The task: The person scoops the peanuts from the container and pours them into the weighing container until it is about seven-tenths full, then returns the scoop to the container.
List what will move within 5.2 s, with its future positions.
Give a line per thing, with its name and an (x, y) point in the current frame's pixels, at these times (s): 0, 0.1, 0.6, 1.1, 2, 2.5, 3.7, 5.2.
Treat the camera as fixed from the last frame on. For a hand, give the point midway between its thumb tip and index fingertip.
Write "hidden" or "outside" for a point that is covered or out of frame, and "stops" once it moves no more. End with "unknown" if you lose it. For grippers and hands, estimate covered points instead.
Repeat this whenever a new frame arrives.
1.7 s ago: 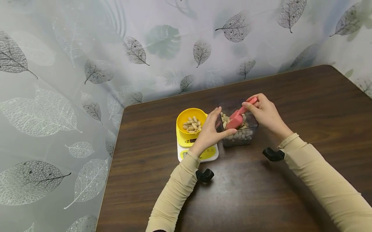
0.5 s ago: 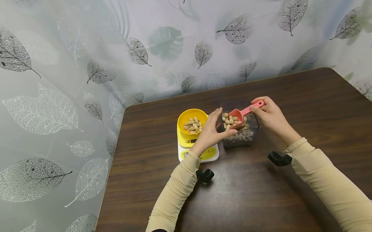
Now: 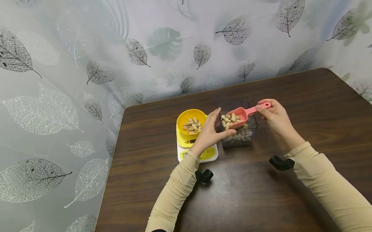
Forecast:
pink plastic scoop: (244, 114) (244, 114) (249, 112) (247, 109) (212, 101) (207, 105) (209, 108) (245, 111)
scoopful of peanuts: (232, 119) (232, 119) (235, 116) (233, 113) (201, 105) (198, 109) (191, 122) hidden
left hand: (229, 118) (229, 118) (229, 118) (227, 116) (195, 110) (187, 119) (189, 124) (230, 117)
right hand: (259, 105) (260, 105) (266, 104) (264, 101) (230, 91) (223, 95) (221, 97) (247, 94)

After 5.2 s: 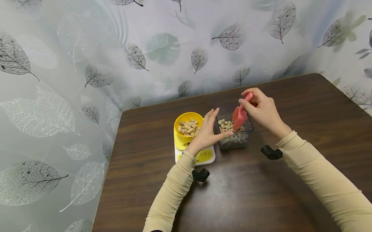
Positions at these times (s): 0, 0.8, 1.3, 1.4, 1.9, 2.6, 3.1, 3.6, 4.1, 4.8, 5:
pink plastic scoop: (241, 113) (235, 119) (234, 120) (234, 120) (232, 120) (232, 119) (230, 118) (230, 116) (232, 115) (238, 118) (239, 118)
right hand: (243, 97) (232, 105) (235, 107) (236, 107) (235, 109) (236, 108) (235, 107) (237, 105) (243, 103) (255, 108) (257, 108)

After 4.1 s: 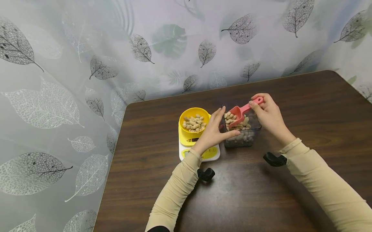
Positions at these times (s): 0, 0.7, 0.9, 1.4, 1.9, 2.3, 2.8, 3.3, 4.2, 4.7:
pink plastic scoop: (239, 113) (247, 116) (248, 115) (246, 115) (251, 113) (253, 112) (253, 110) (245, 99) (216, 102) (215, 104)
scoopful of peanuts: (231, 118) (233, 121) (233, 120) (233, 119) (235, 117) (238, 116) (238, 114) (231, 103) (205, 107) (206, 110)
left hand: (233, 118) (233, 118) (233, 118) (234, 118) (234, 118) (234, 118) (233, 116) (223, 108) (192, 118) (193, 120)
right hand: (253, 100) (265, 105) (268, 106) (264, 107) (271, 105) (274, 106) (275, 102) (268, 90) (235, 91) (230, 92)

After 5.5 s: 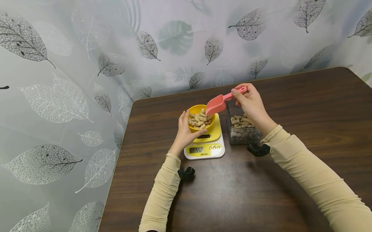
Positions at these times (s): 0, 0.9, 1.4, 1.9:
pink plastic scoop: (220, 103) (234, 95) (251, 106) (246, 114)
left hand: (198, 119) (202, 109) (231, 109) (237, 117)
right hand: (235, 89) (257, 79) (278, 87) (266, 95)

